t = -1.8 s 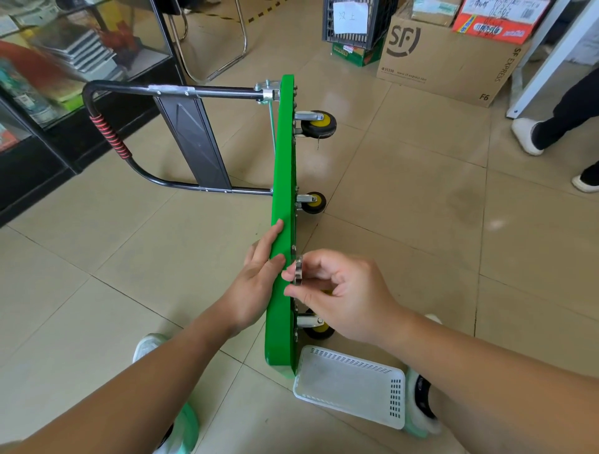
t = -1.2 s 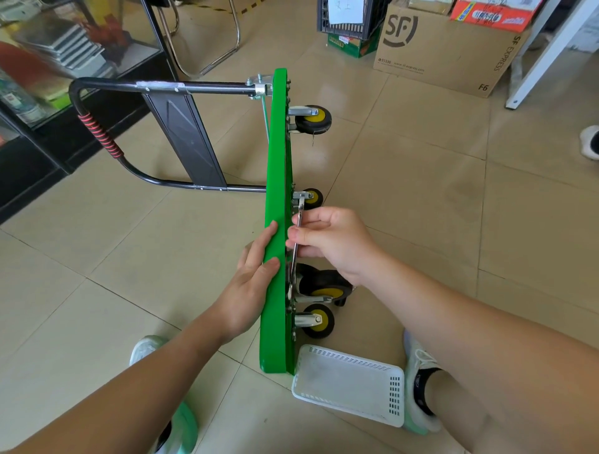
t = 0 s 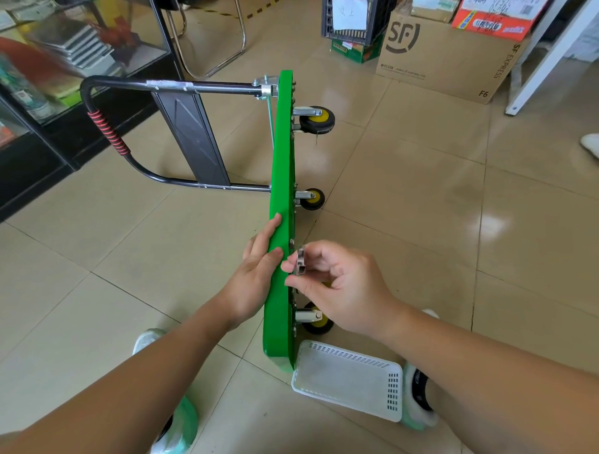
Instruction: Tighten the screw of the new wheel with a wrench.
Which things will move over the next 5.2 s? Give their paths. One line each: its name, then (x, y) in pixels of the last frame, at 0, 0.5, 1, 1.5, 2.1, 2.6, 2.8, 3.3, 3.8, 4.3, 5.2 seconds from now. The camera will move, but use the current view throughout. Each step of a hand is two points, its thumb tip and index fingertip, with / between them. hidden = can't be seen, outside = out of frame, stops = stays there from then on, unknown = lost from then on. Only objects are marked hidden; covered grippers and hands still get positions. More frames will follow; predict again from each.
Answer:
silver open-ended wrench: (300, 267) (302, 238) (315, 244) (299, 264) (296, 238) (317, 241) (313, 254) (292, 260) (304, 240) (314, 234) (298, 233)
right hand: (289, 277)/(289, 257) (297, 228)/(299, 217) (306, 253)/(310, 232) (289, 280)/(292, 260) (287, 228)/(288, 216) (310, 251)/(310, 227) (303, 270)/(305, 251) (283, 277)/(285, 258) (299, 225)/(301, 219) (310, 234)/(312, 213) (288, 247)/(290, 230)

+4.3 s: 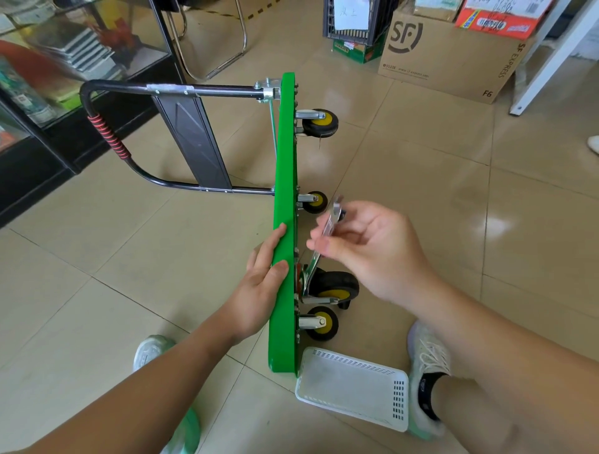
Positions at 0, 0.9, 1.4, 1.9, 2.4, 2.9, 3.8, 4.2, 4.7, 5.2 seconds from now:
silver open-ended wrench: (320, 246) (304, 244) (302, 245) (315, 270) (299, 292) (295, 260) (295, 245) (304, 245) (313, 244) (309, 250)
right hand: (316, 245)/(319, 224) (292, 258)/(295, 241) (294, 232)/(295, 225) (305, 280)/(309, 261) (297, 295)/(291, 283) (287, 272)/(286, 257) (285, 235)/(288, 229) (297, 218)/(291, 217) (307, 220)/(307, 215) (288, 265)/(298, 244)

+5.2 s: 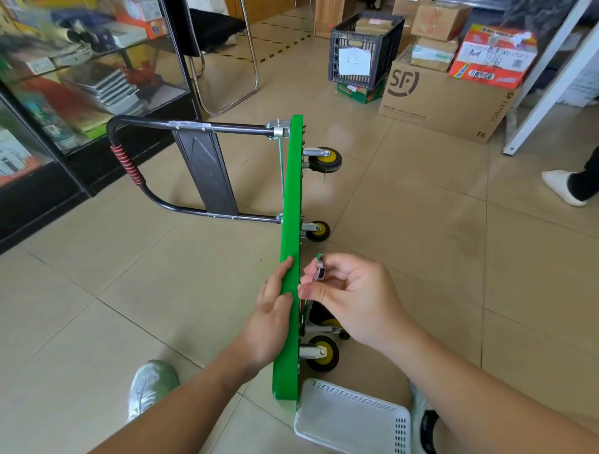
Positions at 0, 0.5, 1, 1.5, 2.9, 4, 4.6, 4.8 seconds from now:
silver open-ended wrench: (315, 281) (310, 309) (301, 342) (309, 353) (309, 314) (327, 246) (320, 244) (320, 244)
left hand: (287, 288)/(293, 256) (288, 294)/(294, 257) (284, 296)/(293, 257) (293, 290)/(298, 255) (295, 303)/(293, 263) (283, 268)/(290, 239) stops
right hand: (297, 294)/(306, 274) (289, 321)/(296, 309) (288, 341)/(289, 329) (307, 335)/(297, 331) (291, 324)/(284, 321) (322, 234)/(326, 228) (311, 238)/(314, 234) (314, 236)/(315, 234)

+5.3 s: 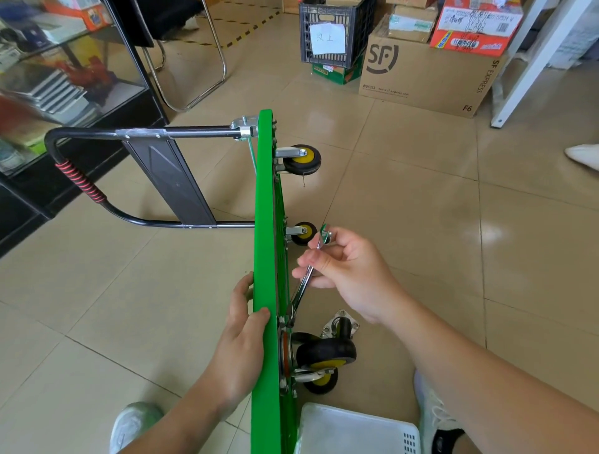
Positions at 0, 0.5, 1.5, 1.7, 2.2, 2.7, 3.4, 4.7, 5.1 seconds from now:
silver open-ended wrench: (309, 273) (289, 267) (283, 298) (286, 315) (293, 335) (275, 298) (295, 370) (278, 272) (282, 266)
right hand: (306, 254)/(308, 247) (270, 282)/(278, 269) (265, 313)/(269, 299) (267, 323)/(269, 314) (278, 333)/(274, 333) (262, 312)/(261, 301) (287, 348)/(276, 353) (263, 248)/(262, 249) (267, 236)/(270, 238)

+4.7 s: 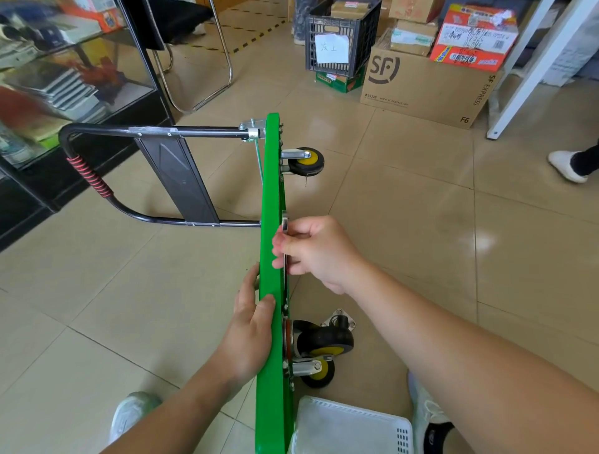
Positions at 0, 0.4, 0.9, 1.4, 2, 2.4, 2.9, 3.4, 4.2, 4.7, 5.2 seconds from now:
silver open-ended wrench: (285, 260) (288, 256) (303, 267) (300, 293) (310, 259) (305, 256) (305, 273) (298, 274) (311, 252) (305, 295) (298, 265)
right hand: (271, 238)/(272, 238) (275, 228)/(277, 230) (293, 253)/(293, 250) (285, 304)/(282, 292) (306, 231)/(304, 236) (303, 227)/(296, 234) (299, 251)/(289, 255) (294, 271)/(274, 273) (312, 228)/(306, 228) (304, 297)/(296, 286) (299, 236)/(293, 239)

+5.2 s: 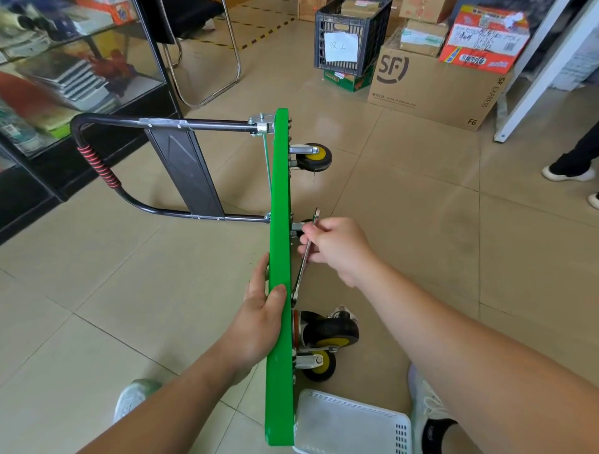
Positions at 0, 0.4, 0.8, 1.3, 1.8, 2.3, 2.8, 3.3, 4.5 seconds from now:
silver open-ended wrench: (305, 256) (322, 255) (310, 277) (312, 293) (303, 254) (312, 262) (307, 294) (308, 285) (321, 292)
right hand: (306, 228)/(301, 231) (324, 239)/(320, 230) (308, 277)/(302, 268) (311, 290)/(300, 283) (300, 232)/(294, 227) (308, 252)/(304, 247) (309, 287)/(294, 281) (310, 275)/(298, 273) (318, 296)/(312, 280)

